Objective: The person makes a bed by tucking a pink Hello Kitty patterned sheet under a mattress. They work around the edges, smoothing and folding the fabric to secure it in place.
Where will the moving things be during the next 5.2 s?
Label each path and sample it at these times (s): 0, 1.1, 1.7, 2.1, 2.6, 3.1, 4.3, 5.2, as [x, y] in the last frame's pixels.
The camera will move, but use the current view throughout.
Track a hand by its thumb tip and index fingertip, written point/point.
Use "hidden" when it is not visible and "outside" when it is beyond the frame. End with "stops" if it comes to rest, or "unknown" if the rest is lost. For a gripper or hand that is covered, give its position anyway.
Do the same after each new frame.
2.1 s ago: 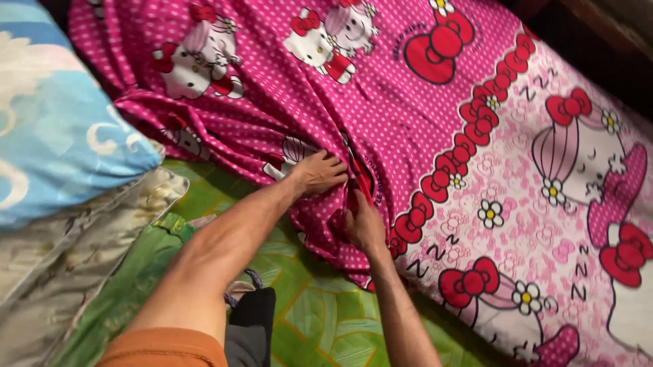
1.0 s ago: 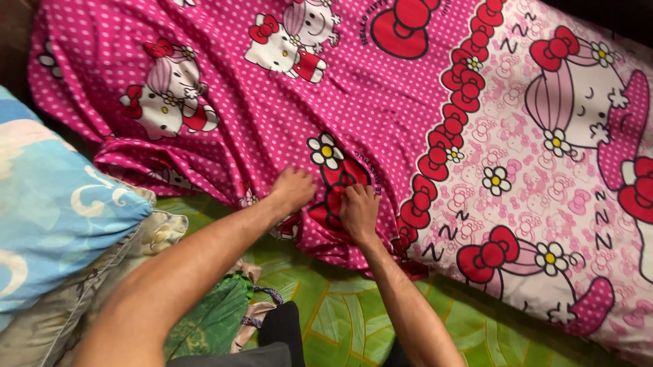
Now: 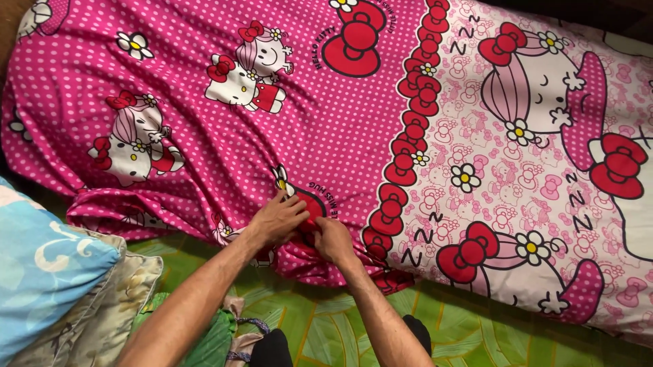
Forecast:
pink Hello Kitty bed sheet: [375, 112] [373, 121] [365, 124] [367, 126] [366, 126] [371, 129] [365, 127] [376, 124]
left hand: [290, 225]/[303, 217] [313, 254]/[311, 254] [304, 262]/[306, 246] [321, 257]/[316, 252] [334, 211]/[334, 214] [347, 220]/[340, 235] [350, 226]/[359, 203] [306, 236]/[319, 205]
right hand: [314, 232]/[314, 227] [341, 226]/[335, 223] [354, 236]/[343, 251] [378, 218]/[354, 217] [391, 238]/[366, 242] [420, 234]/[391, 223] [352, 225]/[374, 232] [326, 209]/[331, 186]

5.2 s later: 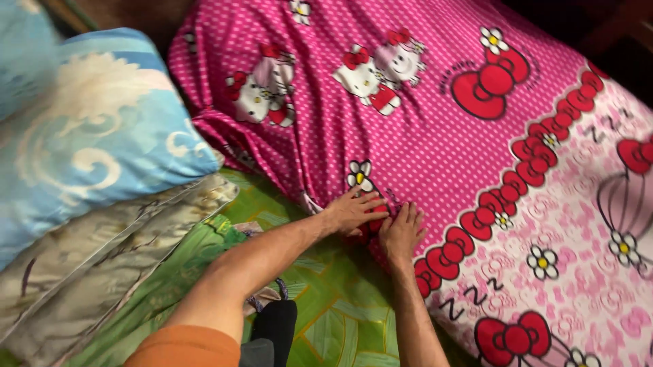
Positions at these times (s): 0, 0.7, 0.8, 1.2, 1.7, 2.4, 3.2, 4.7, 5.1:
pink Hello Kitty bed sheet: [480, 168] [466, 178] [466, 174] [460, 171] [467, 170] [480, 175] [479, 174] [464, 165] [465, 164]
left hand: [358, 235]/[385, 215] [315, 207]/[324, 188] [320, 201]/[327, 186] [331, 182]/[334, 184] [327, 180]/[327, 182] [318, 185]/[319, 185] [293, 196]/[292, 195] [319, 193]/[316, 200] [320, 191]/[318, 195]
right hand: [389, 221]/[404, 203] [337, 220]/[336, 202] [347, 218]/[345, 201] [368, 204]/[364, 195] [360, 209]/[355, 201] [357, 197]/[355, 191] [354, 198]/[354, 191] [333, 216]/[330, 209] [333, 221]/[332, 213]

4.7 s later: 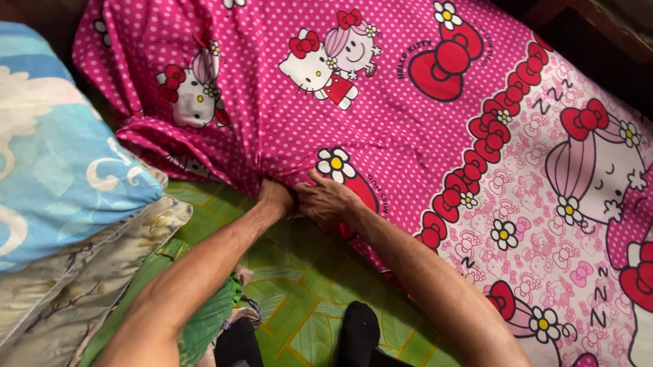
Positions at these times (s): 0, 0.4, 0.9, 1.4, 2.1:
pink Hello Kitty bed sheet: [441, 148] [442, 147] [443, 145] [442, 148] [456, 157]
left hand: [292, 192]/[290, 199] [293, 189]/[292, 194] [283, 203]/[278, 199] [300, 162]/[296, 165] [266, 187]/[254, 178]
right hand: [312, 216]/[307, 208] [314, 223]/[311, 212] [316, 215]/[301, 199] [310, 216]/[309, 213] [274, 197]/[276, 199]

